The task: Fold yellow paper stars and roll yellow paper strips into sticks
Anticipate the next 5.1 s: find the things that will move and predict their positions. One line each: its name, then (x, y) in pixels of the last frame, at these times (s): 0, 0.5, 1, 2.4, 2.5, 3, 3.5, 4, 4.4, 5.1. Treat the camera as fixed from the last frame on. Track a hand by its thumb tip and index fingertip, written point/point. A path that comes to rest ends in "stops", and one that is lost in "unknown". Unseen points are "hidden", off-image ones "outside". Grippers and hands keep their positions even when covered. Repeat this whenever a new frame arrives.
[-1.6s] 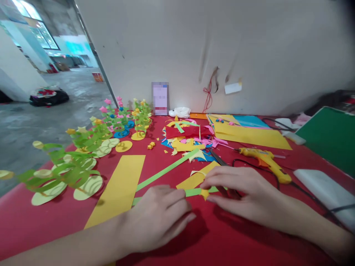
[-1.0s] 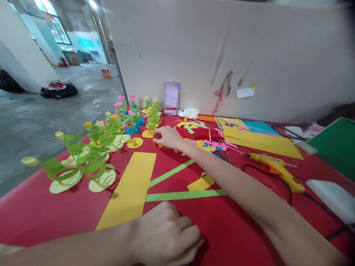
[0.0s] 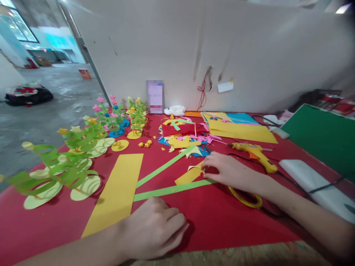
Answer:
wide yellow paper strip: (116, 192) (116, 192) (116, 192) (187, 174) (190, 197) (174, 198) (182, 191) (188, 191) (189, 193) (181, 193)
right hand: (205, 172)/(204, 171) (212, 182)/(211, 184) (146, 170)/(145, 162) (220, 152)/(220, 149) (225, 157)/(223, 153) (204, 149)/(202, 147) (214, 154)/(212, 159) (218, 163)/(221, 174) (219, 162)/(225, 173) (213, 163)/(216, 167)

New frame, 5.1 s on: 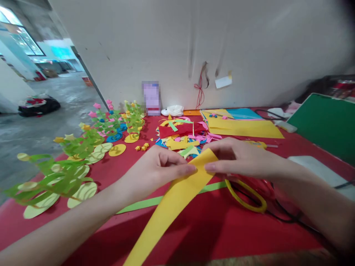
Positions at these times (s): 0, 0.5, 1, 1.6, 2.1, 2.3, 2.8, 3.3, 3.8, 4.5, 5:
wide yellow paper strip: (172, 201) (175, 217) (177, 185) (180, 195) (175, 234) (159, 227) (167, 232) (181, 220) (193, 225) (192, 210) (194, 220)
left hand: (198, 170)/(189, 186) (199, 192)/(186, 202) (191, 159)/(191, 170) (194, 171)/(183, 189) (207, 209)/(183, 214) (192, 205)/(169, 213) (195, 208)/(177, 223) (172, 217)/(155, 234) (185, 222)/(166, 238) (171, 205)/(185, 192) (183, 219)/(192, 222)
right hand: (204, 168)/(209, 172) (201, 180)/(204, 189) (212, 158)/(212, 153) (212, 167)/(219, 172) (209, 197)/(219, 209) (219, 170)/(231, 183) (192, 202)/(199, 213) (227, 188)/(235, 201) (199, 214)/(200, 221) (213, 204)/(210, 215) (202, 215)/(213, 231)

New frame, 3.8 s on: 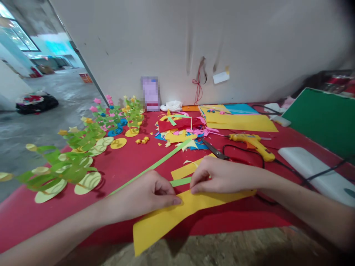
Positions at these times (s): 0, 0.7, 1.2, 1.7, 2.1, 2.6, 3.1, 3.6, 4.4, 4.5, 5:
wide yellow paper strip: (189, 203) (188, 191) (190, 199) (194, 192) (197, 186) (184, 182) (184, 188) (185, 187) (191, 181) (194, 180) (189, 176)
left hand: (182, 200)/(165, 214) (170, 187)/(182, 176) (180, 199)/(188, 201) (157, 160)/(162, 160) (186, 190)/(185, 199) (162, 190)/(161, 200) unknown
right hand: (194, 194)/(195, 200) (207, 186)/(205, 196) (197, 195)/(206, 208) unknown

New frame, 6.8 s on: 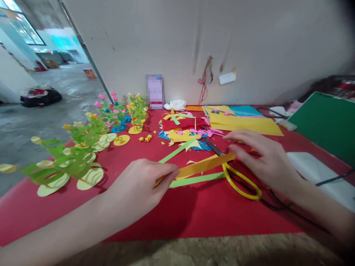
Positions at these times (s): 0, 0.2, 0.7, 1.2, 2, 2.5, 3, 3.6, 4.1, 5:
wide yellow paper strip: (189, 170) (190, 173) (186, 183) (192, 179) (203, 172) (194, 162) (186, 166) (193, 157) (194, 154) (205, 153)
left hand: (172, 174)/(179, 178) (172, 175)/(187, 168) (173, 180)/(179, 182) (160, 150)/(166, 151) (182, 179)/(187, 167) (176, 166)/(179, 164) (170, 160)/(173, 160) (187, 155)/(199, 162) (206, 166)/(218, 158) (206, 163)/(206, 149)
right hand: (232, 147)/(225, 141) (210, 173)/(204, 174) (197, 186)/(196, 194) unknown

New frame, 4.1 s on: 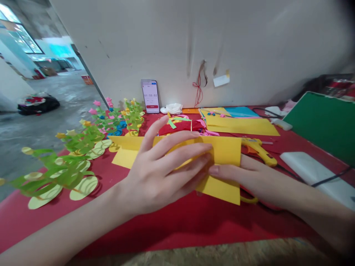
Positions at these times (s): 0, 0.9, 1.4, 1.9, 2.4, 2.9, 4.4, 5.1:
wide yellow paper strip: (186, 161) (195, 160) (199, 165) (174, 195) (174, 201) (191, 170) (196, 167) (197, 162)
left hand: (198, 173)/(209, 165) (197, 170)/(197, 156) (199, 174)/(199, 163) (198, 171)/(195, 180) (200, 167)/(192, 182) (190, 165)/(181, 177) (184, 163)/(188, 166) (190, 166)/(188, 173)
right hand: (209, 167)/(193, 155) (212, 165)/(229, 158) (214, 162)/(208, 162) (217, 150)/(216, 154) (210, 156)/(212, 162) (228, 133)/(228, 134) (205, 165)/(204, 172) (213, 156)/(207, 158)

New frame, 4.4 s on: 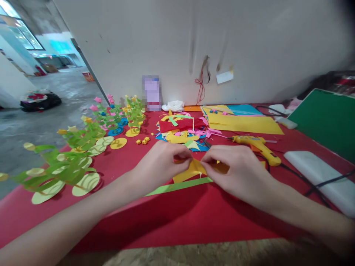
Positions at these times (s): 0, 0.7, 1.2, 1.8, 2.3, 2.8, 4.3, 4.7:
wide yellow paper strip: (199, 166) (199, 160) (197, 158) (194, 154) (201, 170) hidden (207, 144) (197, 153)
left hand: (186, 161)/(190, 164) (192, 164)/(190, 171) (184, 160)/(186, 166) (181, 155)/(183, 162) (193, 169)/(192, 175) unknown
right hand: (208, 163)/(206, 170) (216, 154)/(210, 156) (219, 147)/(218, 150) (232, 123)/(228, 124) (206, 161)/(204, 166) (235, 119)/(230, 121) (218, 144)/(217, 149) (201, 148)/(193, 154)

